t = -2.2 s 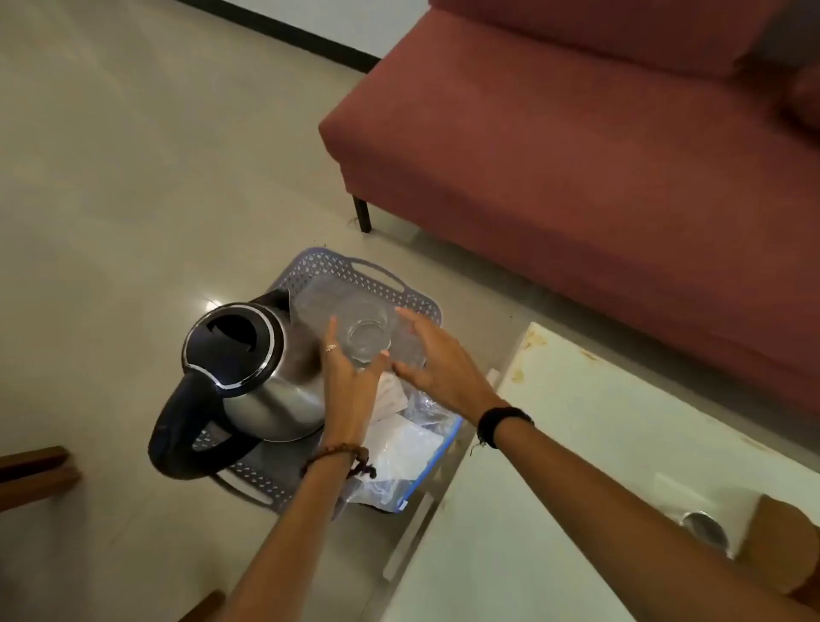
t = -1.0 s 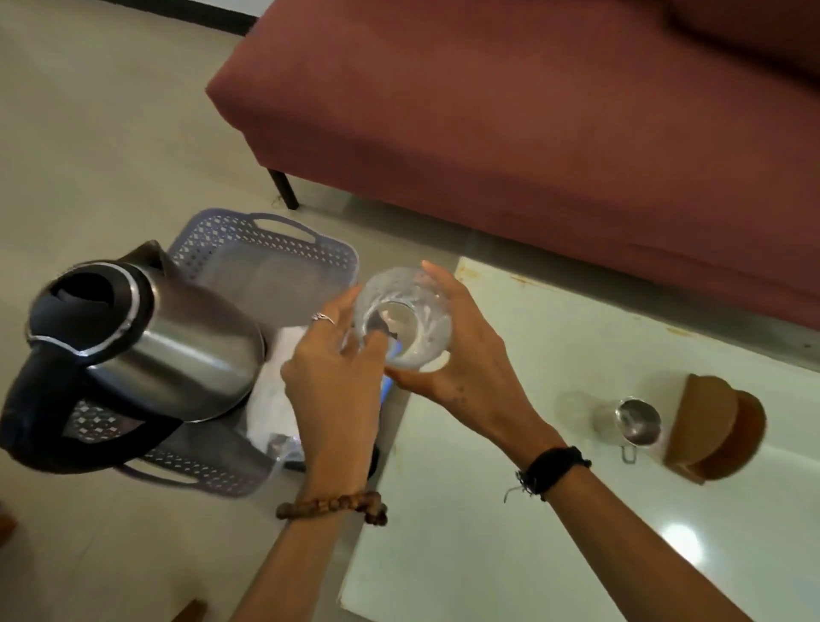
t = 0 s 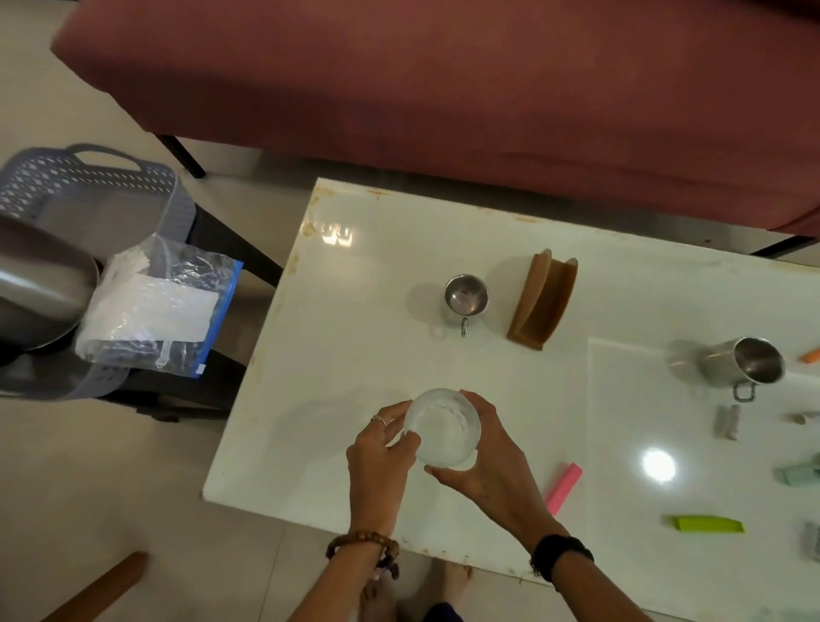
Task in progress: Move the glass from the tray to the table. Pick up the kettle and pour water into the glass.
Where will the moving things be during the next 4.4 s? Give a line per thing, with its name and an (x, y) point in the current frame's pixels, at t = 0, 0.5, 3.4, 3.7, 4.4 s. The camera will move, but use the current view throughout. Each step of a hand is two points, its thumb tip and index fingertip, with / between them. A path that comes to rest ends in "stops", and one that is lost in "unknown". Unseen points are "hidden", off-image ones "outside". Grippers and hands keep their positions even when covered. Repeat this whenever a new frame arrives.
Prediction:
clear drinking glass: (442, 427) (439, 424) (373, 406) stops
steel kettle with black handle: (38, 289) (38, 289) (82, 275) (304, 360) (522, 509)
right hand: (421, 471)/(452, 397) (418, 459)/(446, 398) outside (57, 497)/(121, 616) (556, 584)/outside

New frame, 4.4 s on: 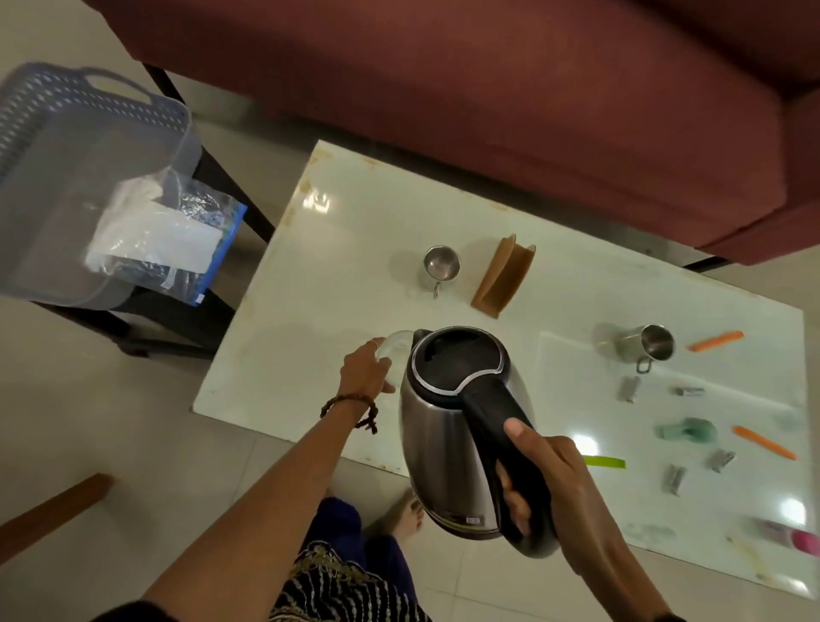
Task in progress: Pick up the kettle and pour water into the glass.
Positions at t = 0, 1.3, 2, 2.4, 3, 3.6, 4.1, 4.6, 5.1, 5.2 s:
steel kettle with black handle: (466, 430) (410, 405) (420, 407) (420, 407) (421, 410) (418, 418) (416, 416) (422, 413) (427, 414) (428, 415)
left hand: (382, 360)/(388, 343) (345, 362)/(344, 323) stops
right hand: (487, 427)/(506, 495) (386, 342)/(421, 392) (395, 340)/(428, 392) (397, 341)/(429, 392) (394, 340)/(425, 393) (387, 346)/(417, 400) (388, 344)/(416, 400) (395, 340)/(422, 396) (400, 344)/(431, 403) (400, 343)/(431, 404)

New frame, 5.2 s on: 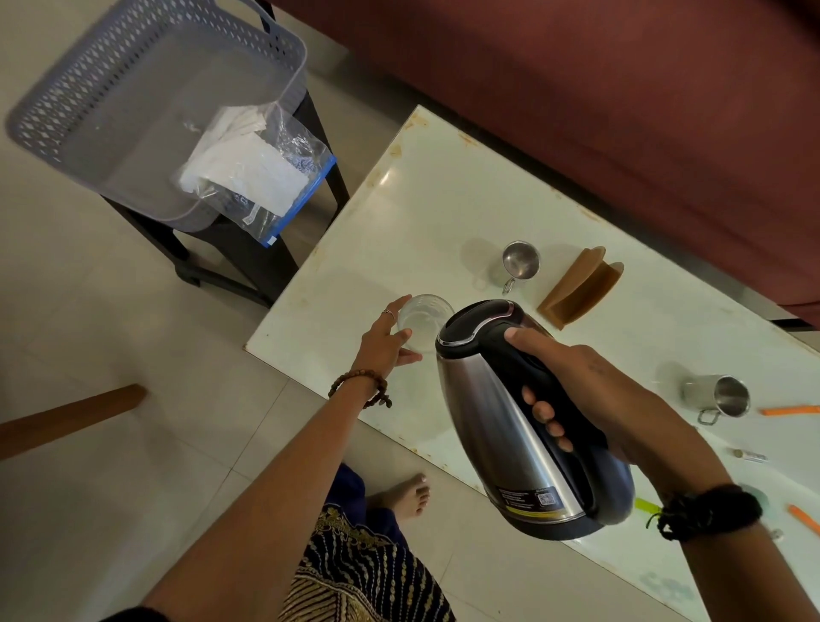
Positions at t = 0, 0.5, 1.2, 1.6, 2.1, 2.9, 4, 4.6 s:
steel kettle with black handle: (521, 418) (520, 422) (524, 425) (521, 425) (518, 425) (516, 421) (308, 206) (116, 16)
left hand: (405, 336)/(409, 299) (405, 335)/(410, 299) (405, 335)/(409, 299) (406, 336)/(410, 299) (405, 335)/(408, 299) (404, 335)/(409, 298) (133, 199)/(138, 153) (75, 172)/(50, 112)
right hand: (498, 334)/(524, 407) (502, 335)/(522, 401) (500, 335)/(522, 399) (497, 331)/(518, 392) (491, 334)/(513, 395) (493, 332)/(513, 395) (189, 76)/(211, 217) outside

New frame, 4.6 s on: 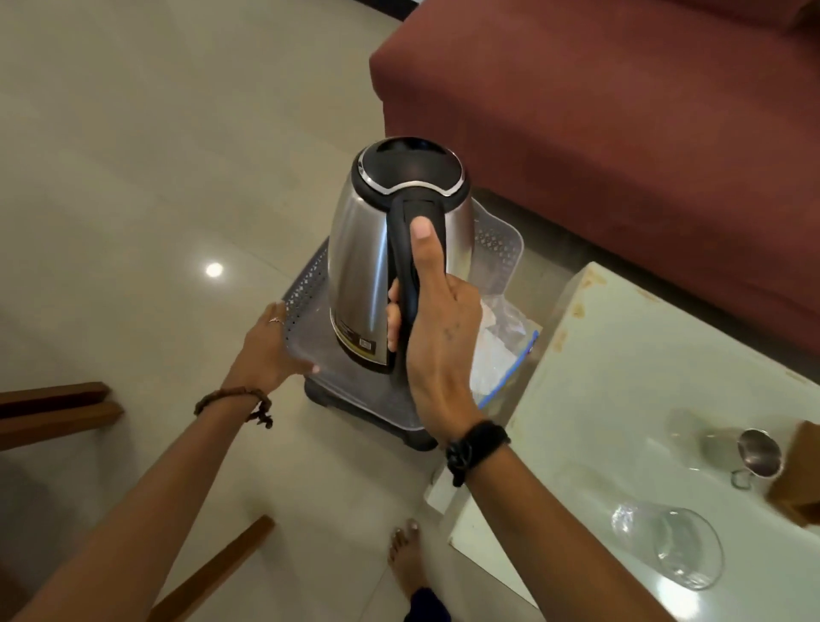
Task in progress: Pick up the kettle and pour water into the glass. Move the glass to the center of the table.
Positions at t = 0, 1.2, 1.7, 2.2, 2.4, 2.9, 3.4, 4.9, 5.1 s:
clear drinking glass: (669, 540) (669, 540) (669, 540) (669, 540) (669, 540) (663, 538) (815, 607) outside outside
steel kettle with black handle: (397, 250) (364, 280) (337, 286) stops
right hand: (411, 228)/(389, 304) (272, 308)/(283, 294) (333, 351)/(332, 343) (664, 516)/(688, 501) (698, 566)/(741, 520) (668, 577)/(694, 506) outside outside outside

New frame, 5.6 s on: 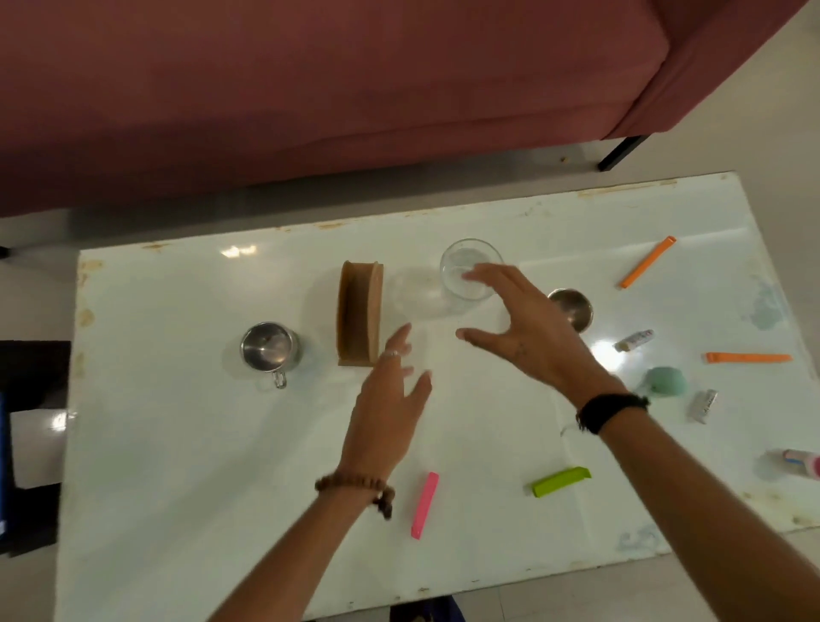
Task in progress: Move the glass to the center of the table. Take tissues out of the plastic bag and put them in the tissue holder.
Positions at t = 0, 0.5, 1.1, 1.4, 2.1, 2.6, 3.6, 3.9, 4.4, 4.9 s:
clear plastic bag with blue zipper: outside outside outside outside outside (204, 527) (235, 506) (241, 496) (236, 466) (235, 463)
folded white tissues: outside outside outside outside outside (187, 539) (215, 526) (230, 512) (230, 481) (224, 475)
left hand: (432, 369)/(414, 322) (87, 524)/(11, 462) outside outside outside (142, 531)/(140, 493) (162, 500)/(148, 504) (157, 489)/(135, 498) (114, 473)/(95, 475) (124, 444)/(104, 426)
right hand: (456, 334)/(465, 273) (49, 530)/(49, 441) outside outside outside (227, 513)/(195, 498) (128, 532)/(143, 501) (198, 495)/(195, 487) (301, 474)/(297, 465) (211, 481)/(211, 464)

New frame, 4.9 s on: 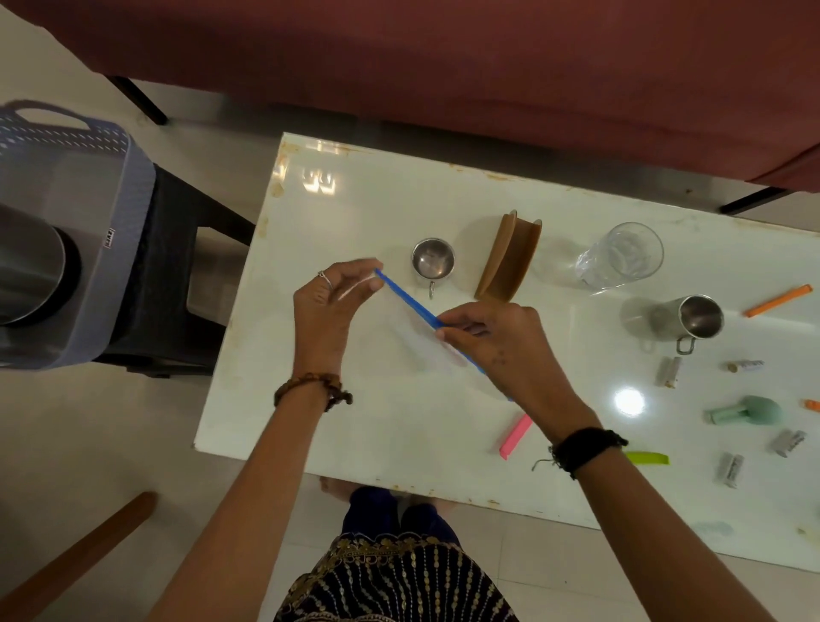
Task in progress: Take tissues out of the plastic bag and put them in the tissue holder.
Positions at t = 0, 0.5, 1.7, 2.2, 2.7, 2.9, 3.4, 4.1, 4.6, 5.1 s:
clear plastic bag with blue zipper: (423, 333) (417, 339) (400, 308) (348, 314) (364, 334) (366, 334) (365, 333) (369, 336) (374, 336) (375, 325)
folded white tissues: (420, 337) hidden (394, 312) (347, 316) (379, 337) (383, 340) (401, 349) (439, 363) (486, 370) (474, 310)
left hand: (378, 281)/(377, 261) (410, 319)/(412, 312) (406, 333)/(377, 271) (391, 351)/(386, 297) (412, 386)/(407, 330) (419, 387)/(412, 334) (421, 394)/(409, 333) (425, 403)/(424, 337) (425, 411)/(414, 341) (452, 282)/(483, 286)
right hand: (437, 330)/(433, 320) (420, 332)/(412, 319) (432, 320)/(412, 297) (408, 341)/(396, 321) (419, 356)/(422, 353) (414, 353)/(421, 360) (435, 368)/(437, 379) (448, 378)/(453, 376) (489, 380)/(494, 379) (457, 369)/(459, 330)

